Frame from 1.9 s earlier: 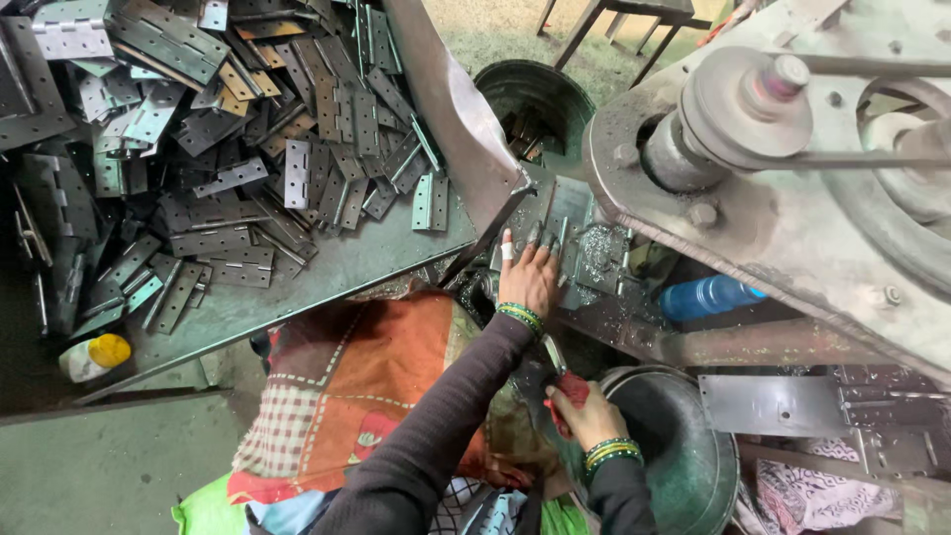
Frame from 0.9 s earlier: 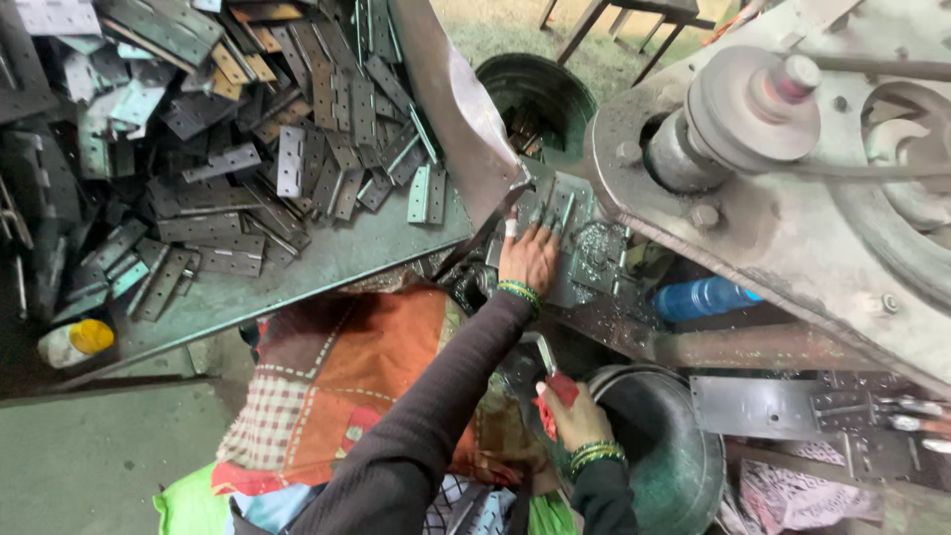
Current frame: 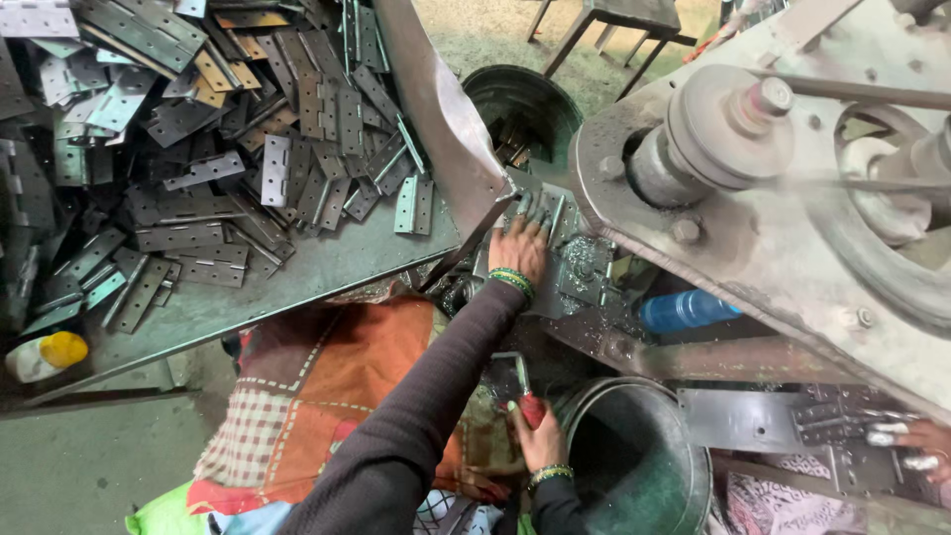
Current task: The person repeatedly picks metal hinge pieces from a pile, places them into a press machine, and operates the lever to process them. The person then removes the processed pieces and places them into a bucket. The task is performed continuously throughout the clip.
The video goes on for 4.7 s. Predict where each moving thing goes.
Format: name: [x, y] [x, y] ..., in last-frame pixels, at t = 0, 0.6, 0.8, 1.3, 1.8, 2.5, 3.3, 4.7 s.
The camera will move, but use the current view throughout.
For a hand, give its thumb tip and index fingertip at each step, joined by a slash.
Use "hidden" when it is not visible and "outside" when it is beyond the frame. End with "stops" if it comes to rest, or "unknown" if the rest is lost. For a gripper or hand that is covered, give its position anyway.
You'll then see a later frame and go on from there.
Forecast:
crank lever with red grip: [529, 406] [545, 391] [544, 391] [544, 389] [540, 388] [540, 389] [544, 394] [529, 400]
steel butt hinge: [556, 217] [548, 227] [550, 228] [539, 276] [532, 287] [517, 260] [540, 264] [545, 249]
left hand: [537, 241]/[543, 218] [530, 318]/[529, 272] [538, 298]/[531, 244] [516, 342]/[518, 297] [521, 304]/[537, 288] [515, 271]/[506, 243] [534, 302]/[529, 267] [527, 284]/[535, 258]
right hand: [513, 405]/[531, 399] [527, 397]/[553, 401] [528, 396]/[554, 398] [526, 395]/[556, 403] [520, 392]/[556, 394] [521, 394]/[546, 398] [529, 405]/[553, 405] [511, 404]/[531, 398]

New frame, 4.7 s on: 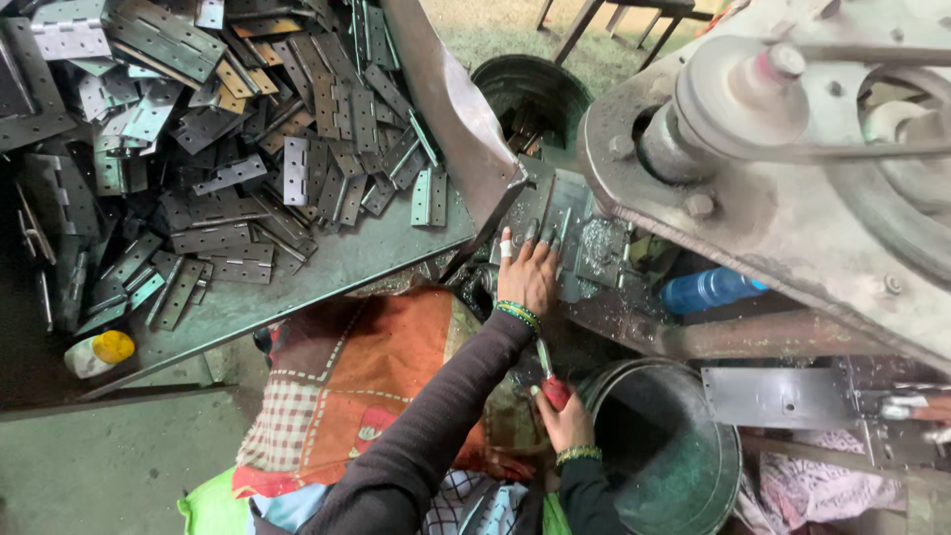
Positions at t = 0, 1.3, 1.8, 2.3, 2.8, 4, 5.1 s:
steel butt hinge: [562, 236] [566, 221] [564, 220] [565, 218] [568, 205] [534, 143] [534, 143]
steel butt hinge: [429, 198] [429, 198] [429, 198] [429, 198] [429, 198] [422, 195] [398, 208]
left hand: [545, 271]/[552, 245] [545, 272]/[551, 241] [545, 274]/[551, 243] [546, 271]/[550, 242] [553, 254]/[554, 234] [433, 233]/[425, 215] [390, 222]/[384, 218]
right hand: [535, 392]/[555, 386] [545, 387]/[556, 406] [536, 387]/[556, 384] [538, 388]/[561, 383] [547, 389]/[563, 401] [550, 387]/[569, 395] [548, 384]/[571, 387]

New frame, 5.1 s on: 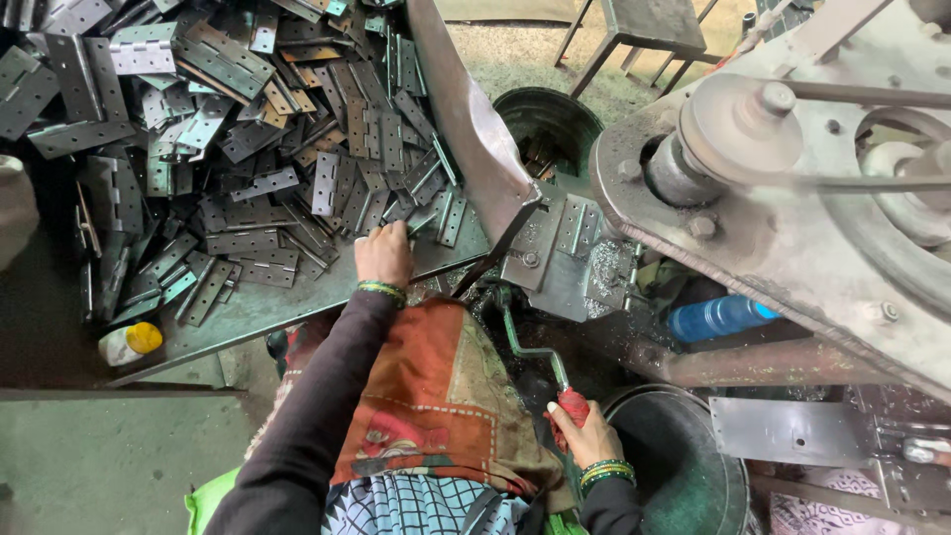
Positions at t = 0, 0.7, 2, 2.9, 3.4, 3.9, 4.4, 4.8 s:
steel butt hinge: [416, 224] [567, 281] [575, 260] [579, 242] [582, 231] [579, 231] [572, 286] [585, 298]
left hand: [407, 238]/[402, 234] [563, 327]/[572, 291] [564, 283]/[567, 267] [563, 272]/[568, 252] [565, 260]/[570, 239] [562, 259]/[570, 237] [550, 326]/[559, 289] [577, 309]/[584, 285]
right hand: [552, 405]/[576, 411] [551, 409]/[577, 409] [551, 414]/[577, 410] [549, 409]/[562, 434] [542, 410]/[557, 408] [537, 410]/[554, 407] [551, 405]/[578, 410] [550, 404]/[555, 419]

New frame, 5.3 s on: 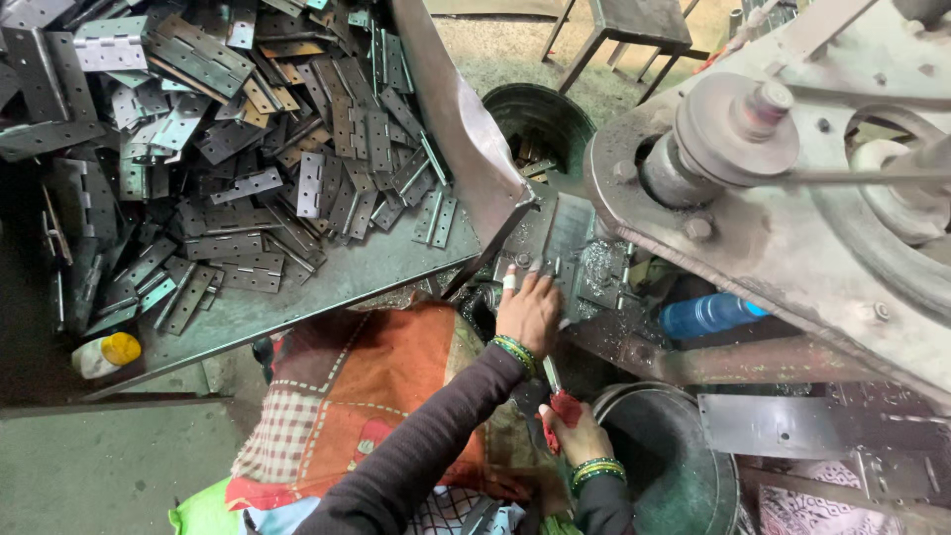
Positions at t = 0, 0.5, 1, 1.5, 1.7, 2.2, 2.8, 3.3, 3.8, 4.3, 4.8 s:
steel butt hinge: [554, 281] [560, 269] [565, 257] [565, 253] [565, 253] [566, 240] [571, 228] [575, 212] hidden hidden hidden
left hand: [562, 317]/[558, 283] [557, 308]/[557, 276] [552, 281]/[556, 261] [550, 280]/[556, 262] [551, 280]/[555, 264] [550, 269]/[554, 252] [557, 264]/[560, 249] [555, 277]/[560, 245] [474, 264]/[470, 241] [450, 238]/[430, 219] [445, 239]/[435, 229]

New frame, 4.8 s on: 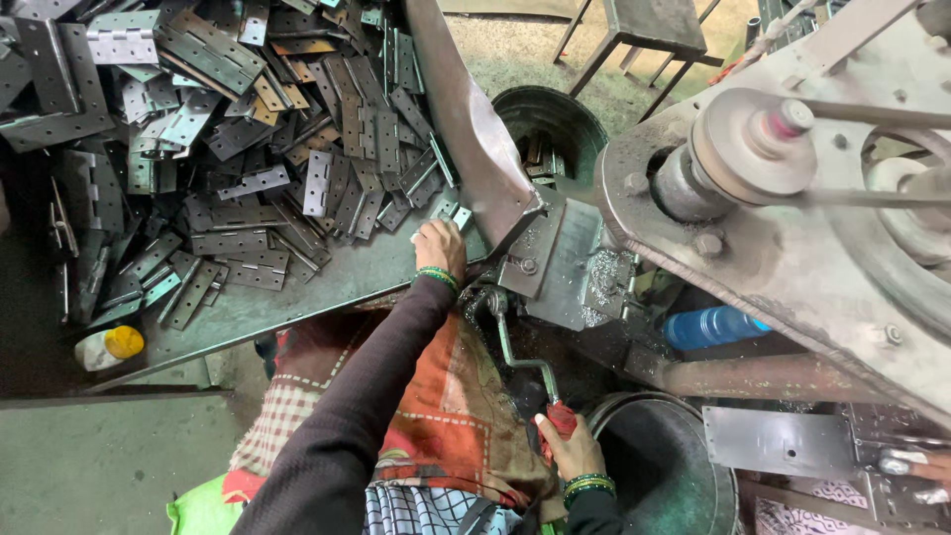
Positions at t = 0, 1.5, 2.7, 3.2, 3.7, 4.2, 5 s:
steel butt hinge: [449, 218] [506, 282] [564, 287] [564, 272] [566, 273] [569, 264] [571, 260]
left hand: [450, 239]/[440, 230] [507, 303]/[511, 283] [557, 323]/[554, 292] [560, 310]/[557, 279] [559, 314]/[558, 279] [557, 292]/[561, 270] [552, 289]/[560, 268]
right hand: [540, 416]/[562, 421] [535, 414]/[558, 416] [538, 416]/[558, 420] [537, 416]/[560, 412] [548, 418]/[560, 421] [556, 413]/[583, 419] [533, 412]/[553, 408]

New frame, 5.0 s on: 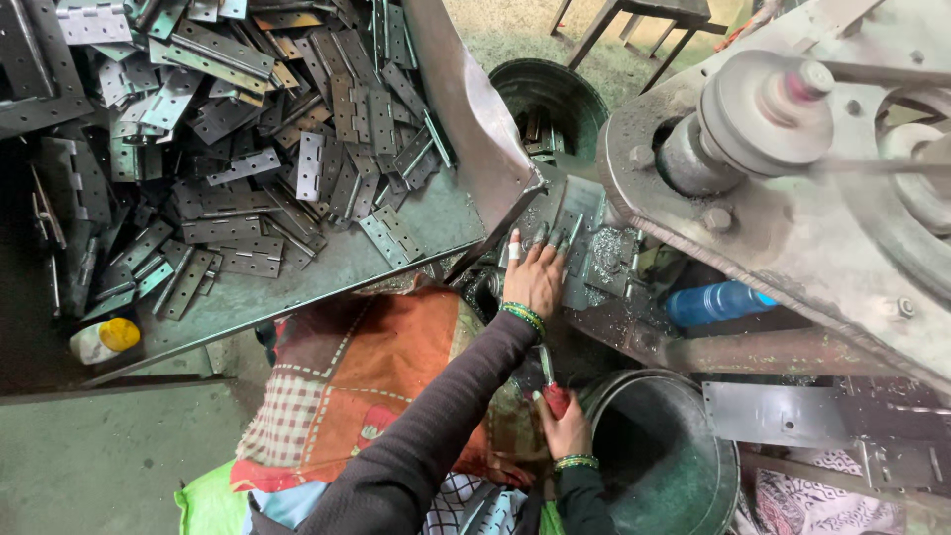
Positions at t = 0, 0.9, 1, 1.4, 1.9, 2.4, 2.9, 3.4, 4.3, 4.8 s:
crank lever with red grip: [553, 395] [570, 388] [566, 389] [564, 391] [551, 400] [566, 387] [562, 386] [566, 387] [571, 388] [575, 384]
steel butt hinge: [572, 239] [572, 225] [572, 226] [575, 222] [574, 213] [564, 285] [563, 261] [566, 268] [566, 260] [566, 257]
left hand: [553, 269]/[561, 247] [556, 258]/[560, 240] [556, 258]/[560, 243] [557, 253]/[563, 230] [563, 239]/[570, 212] [537, 318]/[552, 284] [566, 269]/[560, 251] [566, 304]/[560, 263] [548, 287]/[555, 264] [555, 295]/[556, 269]
right hand: [536, 392]/[556, 388] [555, 393]/[576, 407] [552, 395]/[575, 400] [544, 392]/[565, 393] [535, 399]/[556, 394] [547, 389]/[573, 398] [542, 387]/[549, 403] [548, 390]/[572, 398] [555, 394]/[580, 397] [560, 390]/[584, 396]

